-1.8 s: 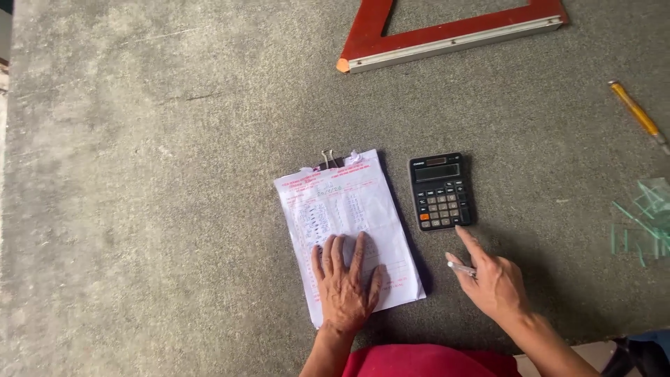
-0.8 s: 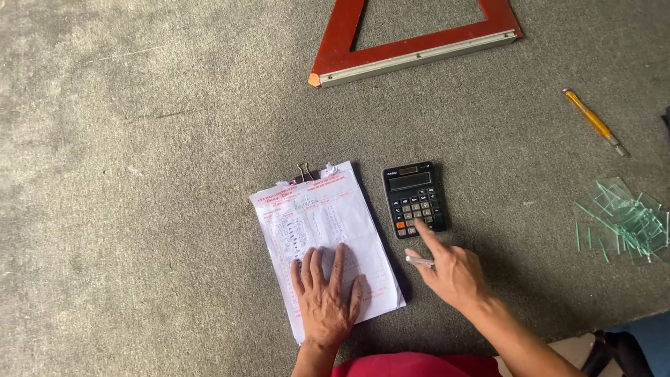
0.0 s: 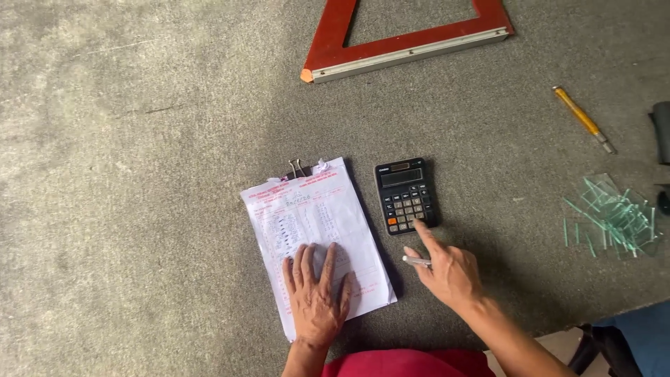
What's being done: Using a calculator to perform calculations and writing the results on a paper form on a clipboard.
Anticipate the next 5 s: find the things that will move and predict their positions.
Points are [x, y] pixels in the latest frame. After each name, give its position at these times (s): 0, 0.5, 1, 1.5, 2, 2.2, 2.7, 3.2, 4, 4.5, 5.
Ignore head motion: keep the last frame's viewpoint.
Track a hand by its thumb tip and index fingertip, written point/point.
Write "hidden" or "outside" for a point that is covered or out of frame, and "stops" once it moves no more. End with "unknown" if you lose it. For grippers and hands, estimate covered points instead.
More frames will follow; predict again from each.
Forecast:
white pen: [418, 261] [421, 253] [429, 253] [419, 258] [414, 255] [402, 267] [432, 251] [414, 257] [406, 267] [433, 256] [437, 253]
right hand: [410, 257]/[420, 218] [418, 252]/[424, 212] [420, 246]/[433, 210] [408, 252]/[417, 215] [405, 253]/[413, 214] [390, 268]/[396, 225] [426, 251]/[434, 216] [405, 255]/[413, 216] [395, 268]/[400, 226] [423, 250]/[435, 216] [431, 248]/[444, 215]

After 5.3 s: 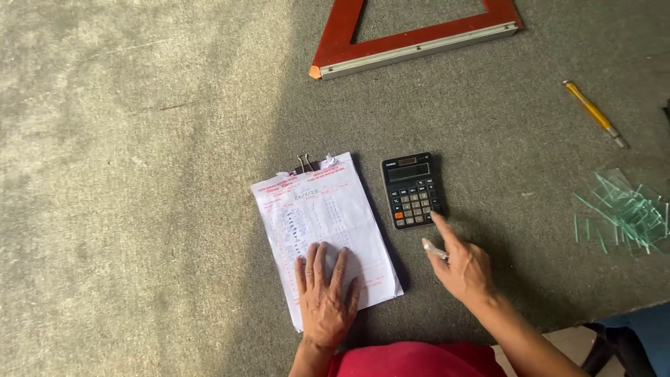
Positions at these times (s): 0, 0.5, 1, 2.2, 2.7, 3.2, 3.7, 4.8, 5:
white pen: [437, 251] [422, 251] [422, 249] [446, 261] [435, 254] [428, 246] [416, 250] [444, 252] [445, 252]
left hand: [357, 280]/[345, 248] [359, 281]/[344, 247] [359, 281]/[345, 248] [357, 281]/[346, 255] [356, 281]/[347, 254] [357, 281]/[346, 251] [357, 282]/[347, 251] [356, 281]/[348, 261] [356, 281]/[348, 258]
right hand: [429, 246]/[437, 212] [416, 249]/[422, 211] [420, 249]/[423, 209] [436, 254]/[446, 223] [425, 249]/[434, 217] [420, 243]/[430, 209] [411, 251]/[414, 210] [438, 248]/[453, 213] [440, 249]/[454, 213]

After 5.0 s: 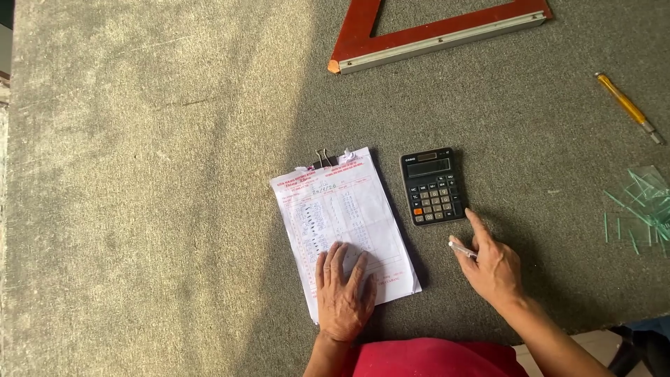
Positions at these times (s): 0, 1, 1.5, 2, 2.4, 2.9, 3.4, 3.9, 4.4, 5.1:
white pen: [464, 249] [434, 242] [444, 237] [463, 252] [466, 289] [479, 338] [437, 325] [419, 310] [398, 289] [399, 273]
white paper form with red print: [343, 234] [343, 234] [343, 234] [338, 233] [339, 234] [327, 231] [323, 217] [329, 225] [326, 226] [343, 220]
left hand: [373, 276]/[365, 253] [371, 278]/[365, 254] [369, 273]/[347, 246] [312, 241]/[285, 240] [284, 241]/[283, 244] [283, 258]/[271, 252] [305, 237]/[270, 222] [295, 236]/[295, 229] [326, 264]/[289, 219] [346, 262]/[313, 211]
right hand: [458, 245]/[474, 210] [423, 235]/[437, 197] [439, 231]/[453, 196] [454, 245]/[459, 221] [456, 280]/[452, 260] [461, 318]/[451, 302] [408, 303]/[407, 296] [388, 289]/[388, 285] [369, 270]/[370, 268] [376, 253]/[378, 250]

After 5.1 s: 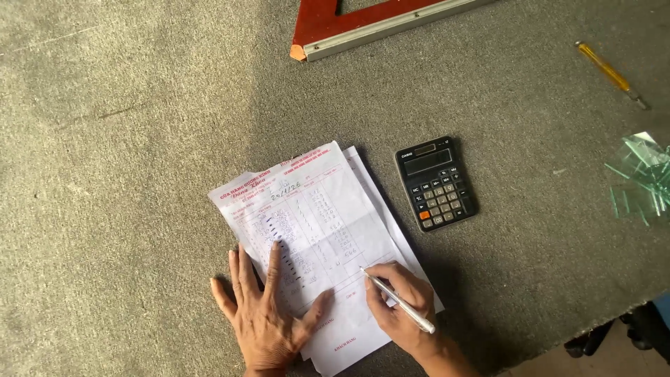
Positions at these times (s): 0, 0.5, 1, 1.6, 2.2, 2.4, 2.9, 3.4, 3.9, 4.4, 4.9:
right hand: [366, 279]/[367, 276] [367, 280]/[365, 277] [361, 278]/[360, 275] [361, 279]/[360, 276] [361, 275]/[363, 274] [366, 278]/[366, 276] [367, 275]/[368, 270] [370, 275]/[370, 273] [367, 272]/[369, 267] [371, 273]/[371, 269] [375, 269]/[376, 265]

